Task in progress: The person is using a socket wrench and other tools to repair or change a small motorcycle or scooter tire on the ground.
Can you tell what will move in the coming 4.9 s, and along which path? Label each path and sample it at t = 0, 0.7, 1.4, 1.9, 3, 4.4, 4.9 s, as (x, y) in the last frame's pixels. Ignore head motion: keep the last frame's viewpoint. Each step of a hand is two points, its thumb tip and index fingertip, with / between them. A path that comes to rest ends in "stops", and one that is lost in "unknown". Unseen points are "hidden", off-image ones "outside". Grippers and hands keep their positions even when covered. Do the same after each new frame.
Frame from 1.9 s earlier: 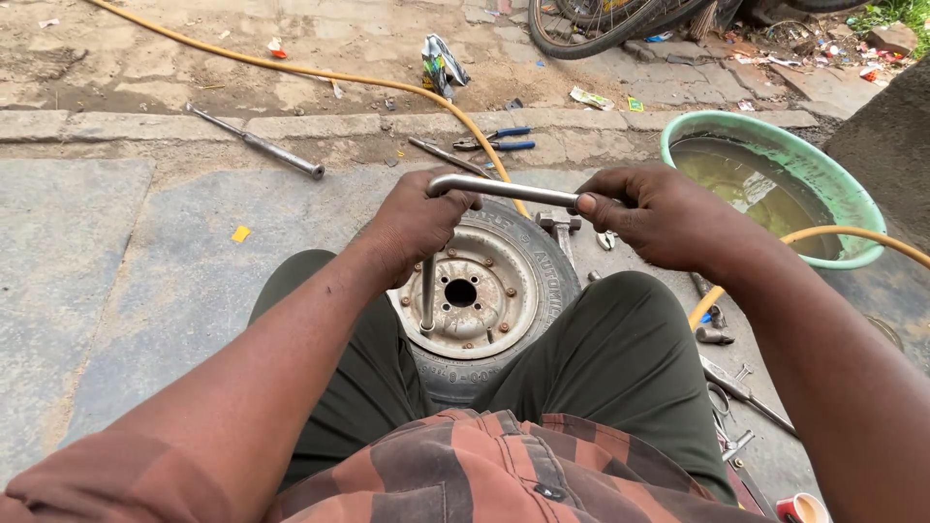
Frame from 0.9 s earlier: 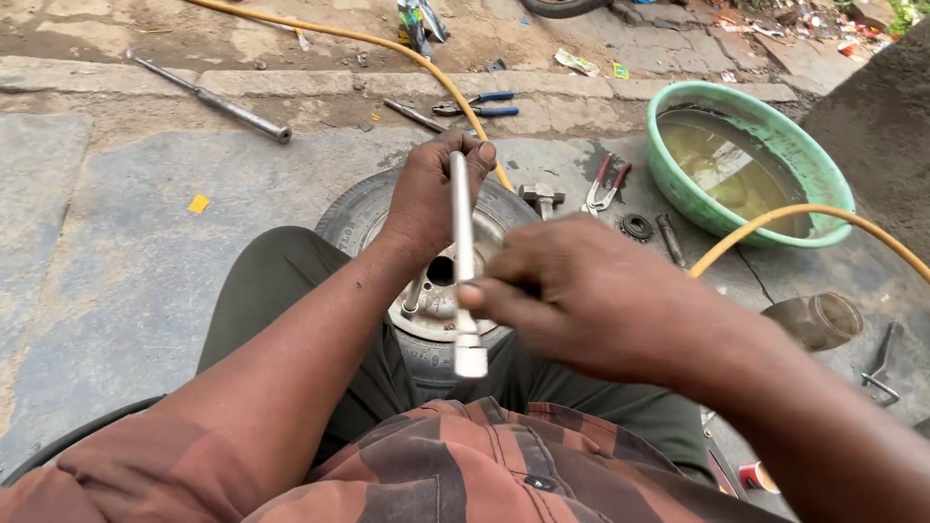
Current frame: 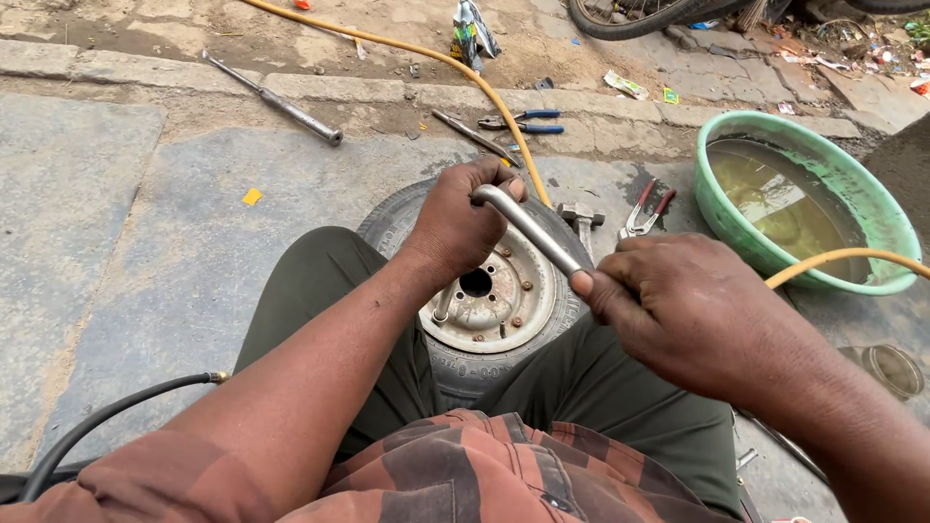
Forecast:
L-shaped steel socket wrench: (494, 198) (520, 185) (590, 218) (575, 214) (617, 172) (636, 158) (619, 147)
left hand: (525, 188)/(519, 200) (549, 164)/(549, 187) (609, 230)/(609, 245) (608, 198)/(603, 221) (634, 166)/(628, 190) (650, 178)/(656, 181) (632, 164)/(635, 175)
right hand: (581, 285)/(621, 313) (557, 324)/(580, 337) (708, 238)/(710, 222) (562, 340)/(601, 376) (775, 237)/(765, 251) (697, 225)/(696, 209) (760, 261)/(783, 263)

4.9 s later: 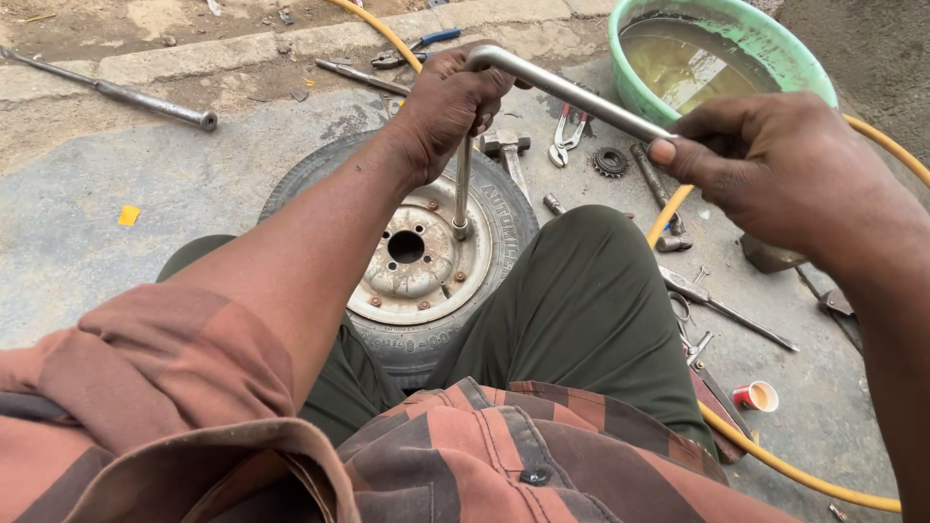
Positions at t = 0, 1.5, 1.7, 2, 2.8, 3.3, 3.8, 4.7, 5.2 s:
L-shaped steel socket wrench: (491, 57) (513, 79) (449, 80) (434, 71) (487, 37) (452, 25) (415, 34) (378, 1) (395, 8)
left hand: (514, 73)/(521, 85) (545, 87)/(538, 101) (505, 1)/(516, 20) outside/(485, 7) (519, 70)/(523, 84) (479, 48)/(482, 55) (486, 20)/(482, 55) (406, 8)/(415, 33) (417, 25)/(422, 49)
right hand: (657, 158)/(684, 153) outside/(533, 2) (645, 86)/(626, 91) (673, 167)/(639, 175) (606, 0)/(612, 24) (556, 72)/(577, 122) (347, 153)/(375, 197) (535, 28)/(526, 30) outside

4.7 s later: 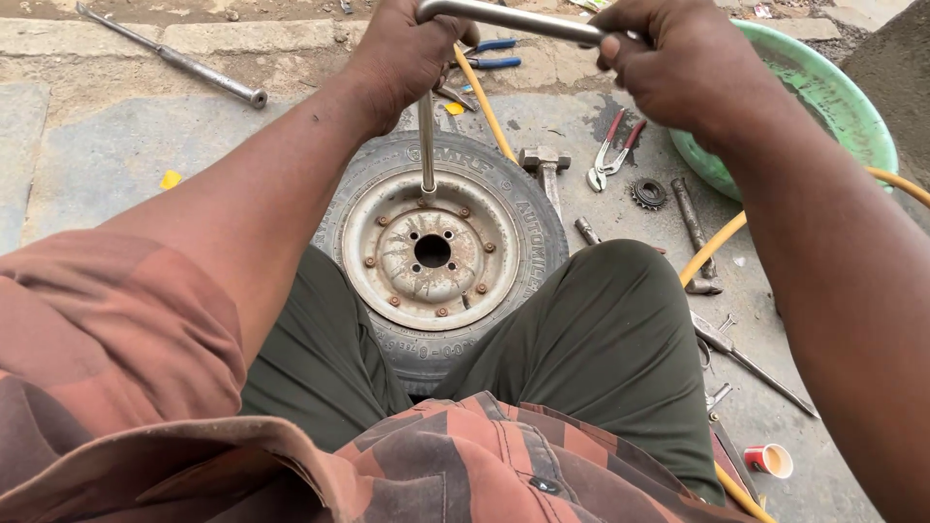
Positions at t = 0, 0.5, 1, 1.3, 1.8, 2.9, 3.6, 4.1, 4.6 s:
L-shaped steel socket wrench: (443, 7) (456, 14) (448, 22) (431, 25) (400, 9) (405, 10) outside (384, 30) (395, 33)
small red and white paper cup: (769, 461) (769, 461) (769, 461) (769, 461) (769, 461) (769, 461) (764, 461) (791, 461) hidden
left hand: (469, 16)/(474, 42) (478, 34)/(478, 58) (456, 39)/(468, 52) (453, 28)/(461, 44) (421, 23)/(430, 41) (439, 32)/(430, 35) (428, 32)/(433, 21) (402, 44)/(376, 26) (408, 59)/(394, 50)
right hand: (600, 50)/(589, 50) outside (551, 111)/(598, 117) (535, 122)/(575, 119) (548, 37)/(551, 26) (794, 481)/(844, 490) (728, 455)/(773, 450) (752, 457)/(793, 452) outside

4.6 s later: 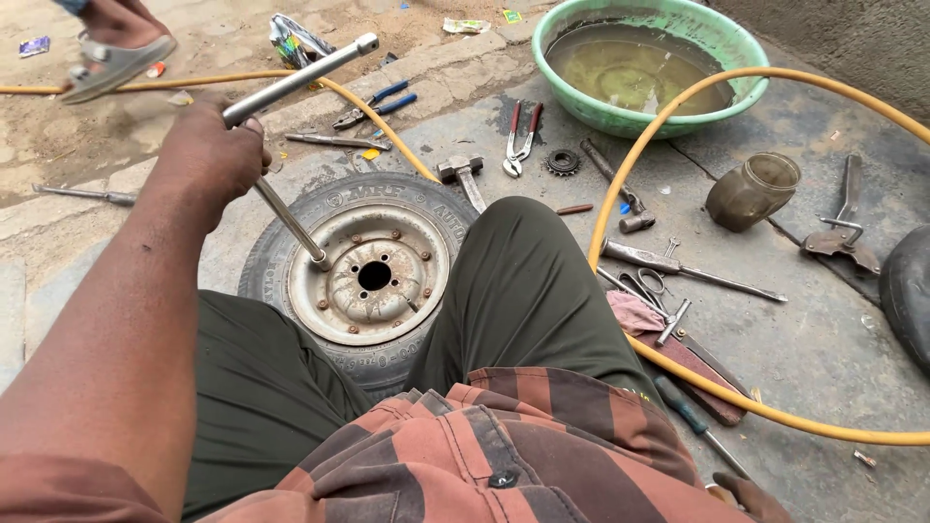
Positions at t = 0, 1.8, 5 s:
L-shaped steel socket wrench: (240, 112) (194, 121) hidden
left hand: (256, 126)/(249, 125) (212, 134)/(210, 130) unknown

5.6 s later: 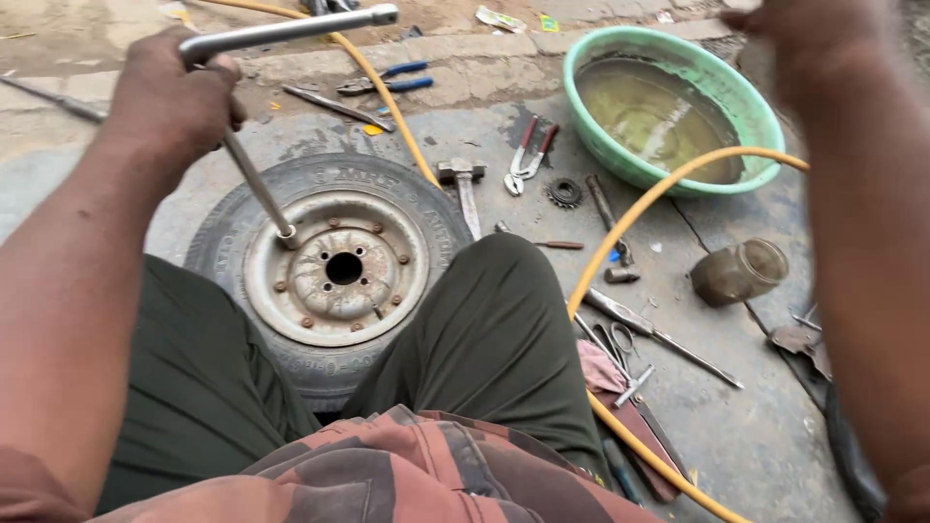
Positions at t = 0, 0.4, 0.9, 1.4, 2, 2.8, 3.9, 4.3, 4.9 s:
L-shaped steel socket wrench: (201, 48) (216, 82) (228, 71) (228, 77) (214, 97) (234, 97) (246, 87) (242, 101) (213, 111)
left hand: (227, 60)/(228, 65) (235, 90)/(243, 107) (269, 83)/(280, 92) (297, 68)/(307, 86) (254, 92)/(266, 108) (257, 116)/(278, 121) (265, 103)/(268, 122) (285, 115)/(292, 133) (286, 105)/(294, 127)
right hand: (642, 6)/(657, 1) (295, 74)/(345, 61) (290, 128)/(332, 180) (225, 162)/(238, 193) (335, 146)/(349, 155) (338, 85)/(334, 73) (317, 105)/(354, 100) (322, 151)/(359, 166) (222, 260)/(247, 179)

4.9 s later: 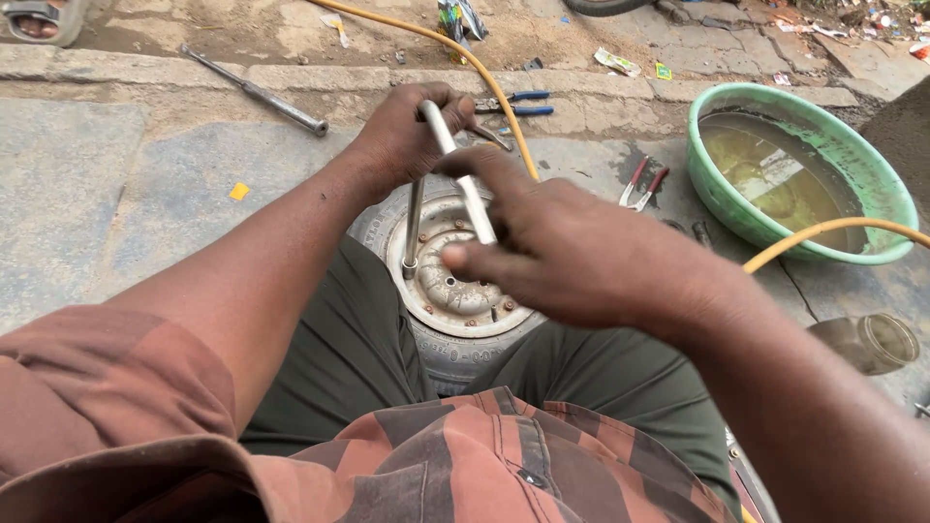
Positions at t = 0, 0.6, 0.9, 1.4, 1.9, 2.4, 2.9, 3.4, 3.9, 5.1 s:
L-shaped steel socket wrench: (432, 115) (410, 102) (417, 295) (343, 152) (325, 129) (358, 124) (398, 96) (403, 89) (392, 106) (480, 19)
left hand: (473, 114)/(470, 134) (484, 97)/(485, 128) (507, 121)/(506, 137) (431, 186)/(441, 158) (177, 106)/(164, 108) (365, 203)/(329, 173) (317, 83)/(376, 115) (300, 48)/(366, 77) (294, 56)/(338, 82) (492, 0)/(489, 33)
right hand: (452, 244)/(461, 176) (209, 268)/(233, 233) (202, 176)/(250, 157) (293, 201)/(339, 150) (265, 166)/(339, 148) (292, 150)/(362, 140) (355, 103)/(392, 100) (408, 144)/(437, 93) (614, 320)/(629, 305) (599, 319)/(611, 309)

